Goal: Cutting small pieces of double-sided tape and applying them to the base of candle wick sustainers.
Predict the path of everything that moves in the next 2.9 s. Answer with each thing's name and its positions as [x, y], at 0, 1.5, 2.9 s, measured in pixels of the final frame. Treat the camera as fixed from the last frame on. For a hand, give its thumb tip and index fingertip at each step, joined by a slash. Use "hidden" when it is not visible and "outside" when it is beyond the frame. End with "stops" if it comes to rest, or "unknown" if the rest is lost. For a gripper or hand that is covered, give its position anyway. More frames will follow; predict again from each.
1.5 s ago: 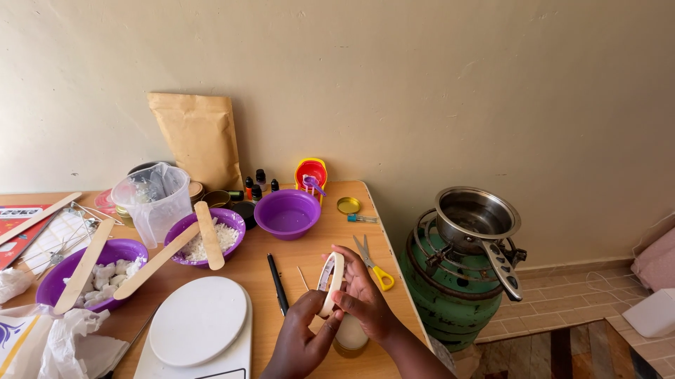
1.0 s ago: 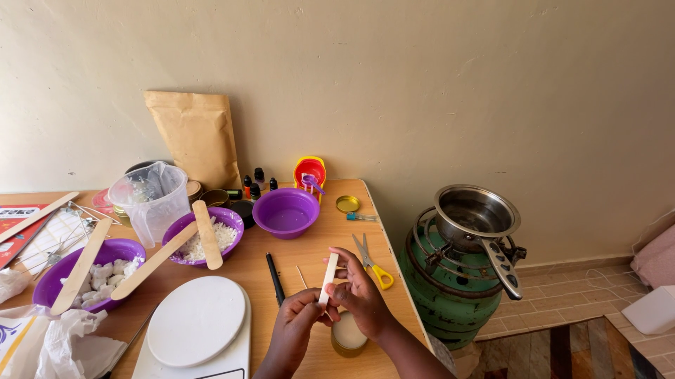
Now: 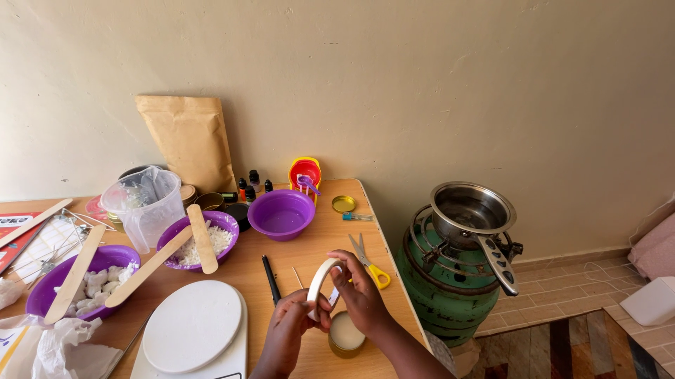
roll of white double-sided tape: [322, 286] [337, 281] [327, 283]
left hand: [312, 304]/[331, 309] [319, 292]/[324, 296] [323, 295]/[329, 296]

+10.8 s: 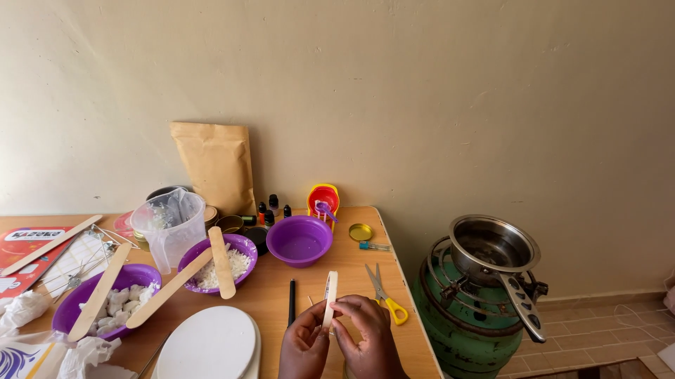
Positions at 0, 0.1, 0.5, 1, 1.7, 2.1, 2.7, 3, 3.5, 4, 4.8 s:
roll of white double-sided tape: [330, 298] [330, 298] [325, 297] [319, 304] [315, 303] [321, 304] [323, 304] [321, 302] [321, 305] [346, 311] [341, 322]
left hand: [328, 326]/[332, 301] [327, 327]/[332, 301] [333, 326]/[331, 298] [332, 332]/[329, 301] [327, 331]/[325, 301] [325, 333]/[331, 307] [325, 335]/[329, 308] [324, 334]/[326, 306] [323, 337]/[328, 309] [340, 332]/[345, 314] [335, 345]/[337, 340]
right hand: [337, 322]/[330, 306] [338, 321]/[333, 309] [338, 320]/[334, 316] [339, 319]/[337, 318] [339, 319]/[337, 318] [338, 318]/[336, 324] [340, 321]/[336, 323] [342, 318]/[337, 318] [348, 329]/[335, 327] [359, 312]/[351, 280] [354, 320]/[331, 298]

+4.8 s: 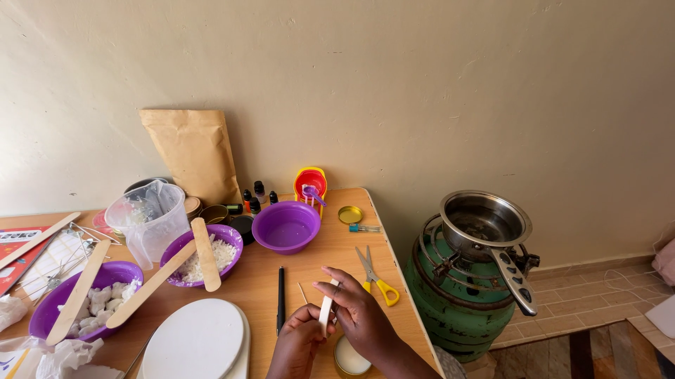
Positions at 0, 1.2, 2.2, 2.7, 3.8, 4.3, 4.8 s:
roll of white double-sided tape: [328, 307] [338, 301] [335, 306] [336, 305] [329, 298] [330, 301] [316, 298]
left hand: [323, 330]/[325, 326] [326, 312]/[332, 324] [322, 317]/[321, 324] [326, 317]/[322, 326] [320, 310]/[323, 313] [338, 320]/[337, 320] [338, 318]/[330, 327]
right hand: [340, 305]/[315, 285] [348, 290]/[330, 267] [344, 294]/[324, 275] [348, 291]/[328, 274] [325, 307]/[320, 302] [342, 293]/[339, 295] [345, 292]/[343, 296]

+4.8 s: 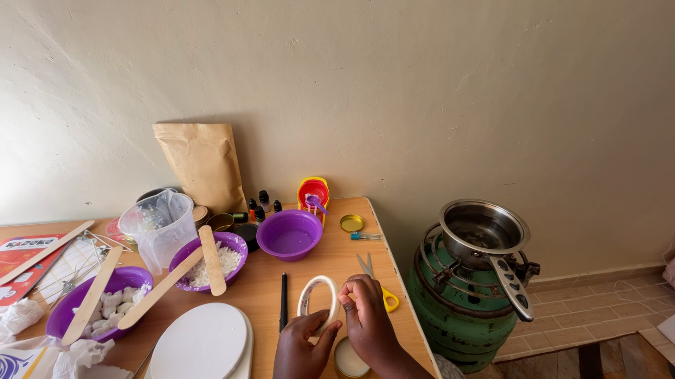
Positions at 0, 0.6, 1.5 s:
roll of white double-sided tape: [317, 302] [306, 299] [300, 303]
left hand: [339, 322]/[331, 331] [329, 314]/[317, 331] [318, 308]/[312, 329]

